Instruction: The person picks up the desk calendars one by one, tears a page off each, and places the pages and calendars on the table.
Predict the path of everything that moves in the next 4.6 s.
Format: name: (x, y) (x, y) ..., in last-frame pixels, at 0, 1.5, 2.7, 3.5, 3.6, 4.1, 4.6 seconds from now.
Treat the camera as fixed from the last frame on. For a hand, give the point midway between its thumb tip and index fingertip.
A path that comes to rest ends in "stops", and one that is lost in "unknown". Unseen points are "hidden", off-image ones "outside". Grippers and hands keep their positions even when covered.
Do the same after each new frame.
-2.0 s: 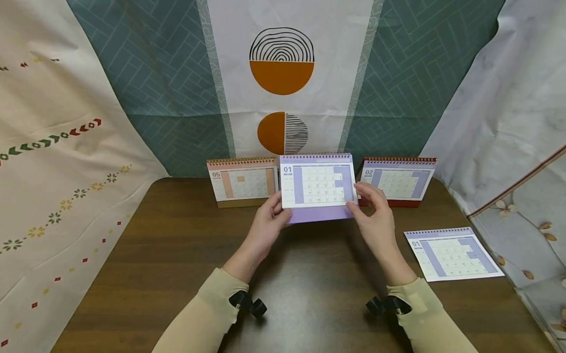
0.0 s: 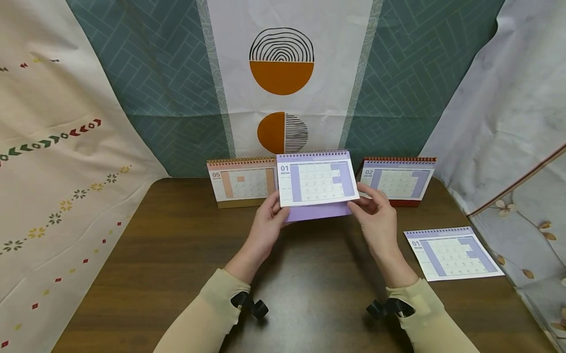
right hand: (351, 193) (353, 192) (354, 187) (338, 202) (333, 204) (313, 207) (308, 206)

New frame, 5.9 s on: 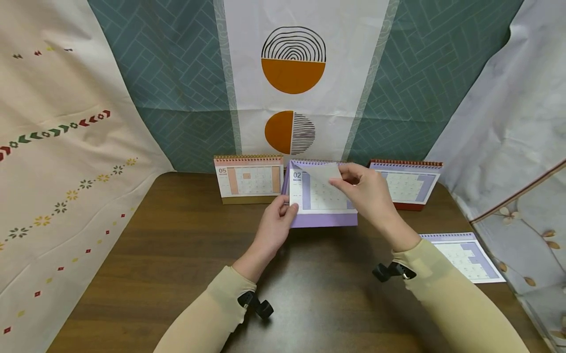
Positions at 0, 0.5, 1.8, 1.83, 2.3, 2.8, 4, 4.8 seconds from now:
purple desk calendar: (323, 196) (321, 197) (323, 196) (323, 196) (316, 199) (303, 203) (321, 194) (328, 188)
purple January calendar page: (324, 173) (332, 161) (355, 148) (355, 148) (400, 141) (442, 138) (454, 206) (440, 238)
left hand: (295, 204) (295, 207) (289, 215) (289, 215) (280, 218) (269, 222) (289, 214) (296, 209)
right hand: (330, 178) (337, 160) (370, 120) (372, 119) (422, 114) (464, 115) (463, 203) (445, 245)

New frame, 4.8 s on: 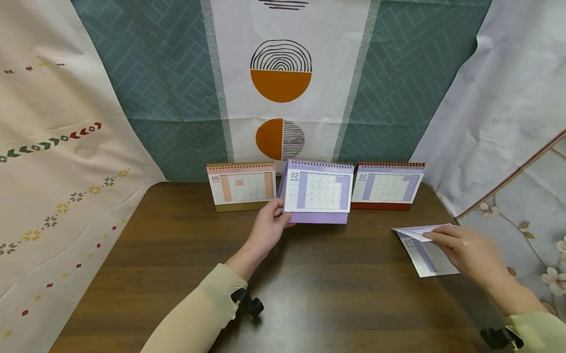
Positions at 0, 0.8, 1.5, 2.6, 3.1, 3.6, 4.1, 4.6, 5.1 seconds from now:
purple January calendar page: (424, 234) (433, 244) stops
right hand: (430, 240) (413, 259) (347, 210) (341, 211) (342, 212) (340, 213) (339, 212) (338, 204) (338, 204)

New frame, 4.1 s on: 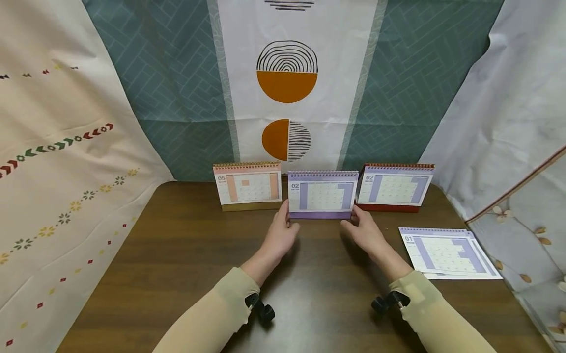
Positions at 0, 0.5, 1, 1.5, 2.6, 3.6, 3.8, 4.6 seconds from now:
left hand: (289, 211) (290, 204) (292, 202) (284, 204) (250, 205) (219, 199) (217, 197) (220, 194)
right hand: (345, 213) (344, 206) (344, 205) (342, 208) (306, 209) unknown

